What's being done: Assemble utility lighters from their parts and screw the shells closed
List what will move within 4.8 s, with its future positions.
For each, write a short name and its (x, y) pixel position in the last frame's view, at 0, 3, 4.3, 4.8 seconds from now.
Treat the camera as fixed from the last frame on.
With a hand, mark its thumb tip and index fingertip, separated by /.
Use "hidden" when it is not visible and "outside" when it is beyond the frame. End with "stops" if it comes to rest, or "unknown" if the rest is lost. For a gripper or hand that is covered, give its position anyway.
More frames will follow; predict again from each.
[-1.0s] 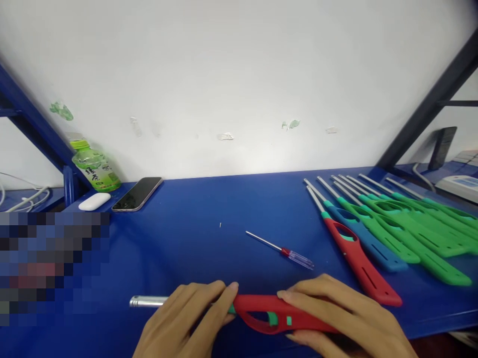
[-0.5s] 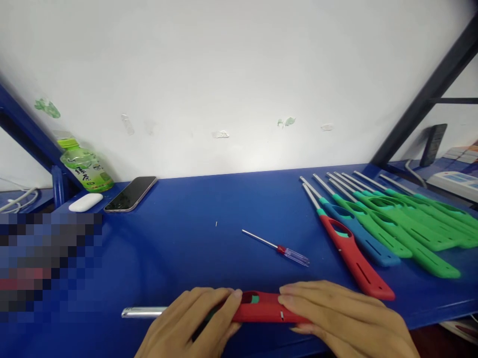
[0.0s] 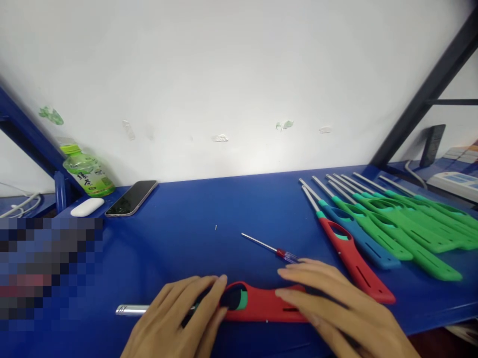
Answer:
red utility lighter: (239, 302) (229, 303) (227, 312) (228, 312)
small screwdriver with red and clear handle: (281, 254) (365, 286) (352, 273) (327, 269)
left hand: (210, 309)/(223, 279) (293, 293)/(315, 271) (292, 291)/(313, 277) (278, 310)/(282, 283)
right hand: (312, 309)/(280, 294) (364, 280)/(383, 282) (345, 265)/(355, 272) (323, 266)/(314, 254)

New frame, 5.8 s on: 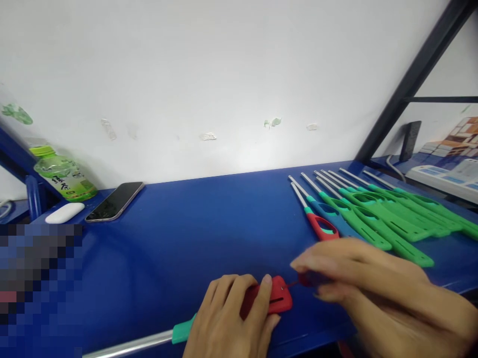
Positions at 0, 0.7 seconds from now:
right hand: (309, 275)/(303, 260) (307, 266)/(292, 261)

